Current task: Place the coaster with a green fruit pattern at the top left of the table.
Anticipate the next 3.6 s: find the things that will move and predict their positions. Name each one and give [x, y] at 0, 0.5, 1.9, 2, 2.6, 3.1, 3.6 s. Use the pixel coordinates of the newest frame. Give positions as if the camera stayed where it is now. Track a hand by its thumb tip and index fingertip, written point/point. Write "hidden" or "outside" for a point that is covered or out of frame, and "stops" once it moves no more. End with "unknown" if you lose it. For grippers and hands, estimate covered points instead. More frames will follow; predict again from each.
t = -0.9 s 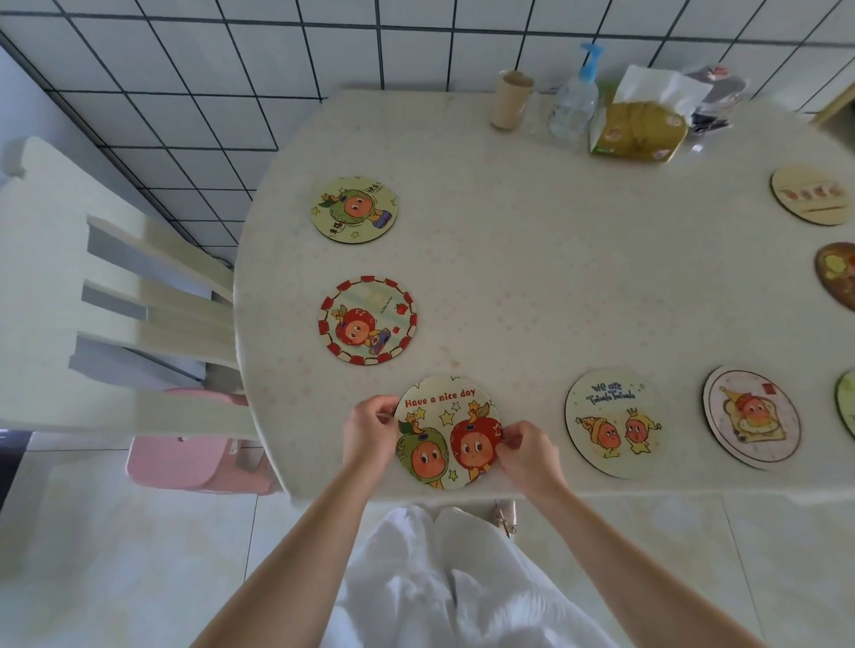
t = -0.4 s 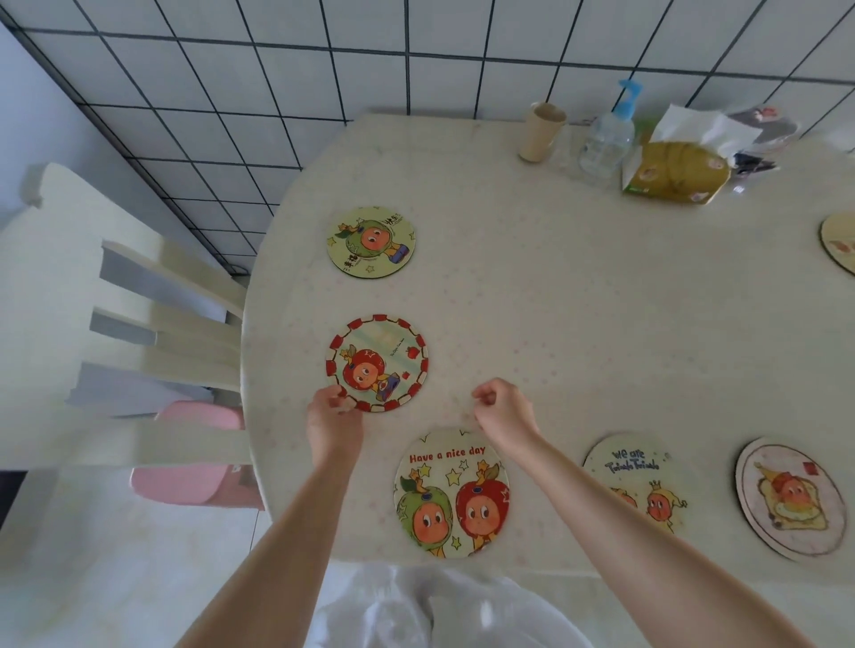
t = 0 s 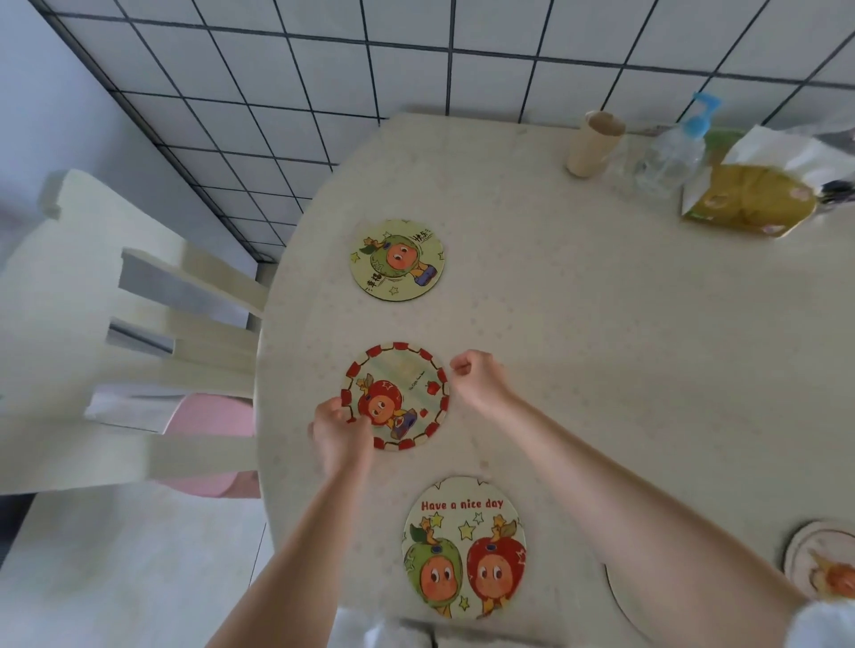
coaster with green fruit character: [397, 261] [397, 261] [397, 261] [397, 261] [397, 258] [410, 229] [416, 239]
left hand: [361, 423]/[350, 401] [354, 404]/[339, 383] [350, 333]/[356, 310] [352, 321]/[355, 297] [363, 296]/[362, 292] [369, 232]/[369, 213] [371, 239]/[373, 217]
right hand: [458, 371]/[452, 364] [440, 367]/[438, 363] [467, 348]/[462, 341] [465, 322]/[458, 316] [440, 236]/[440, 229] [451, 227]/[456, 220] [458, 254]/[460, 237]

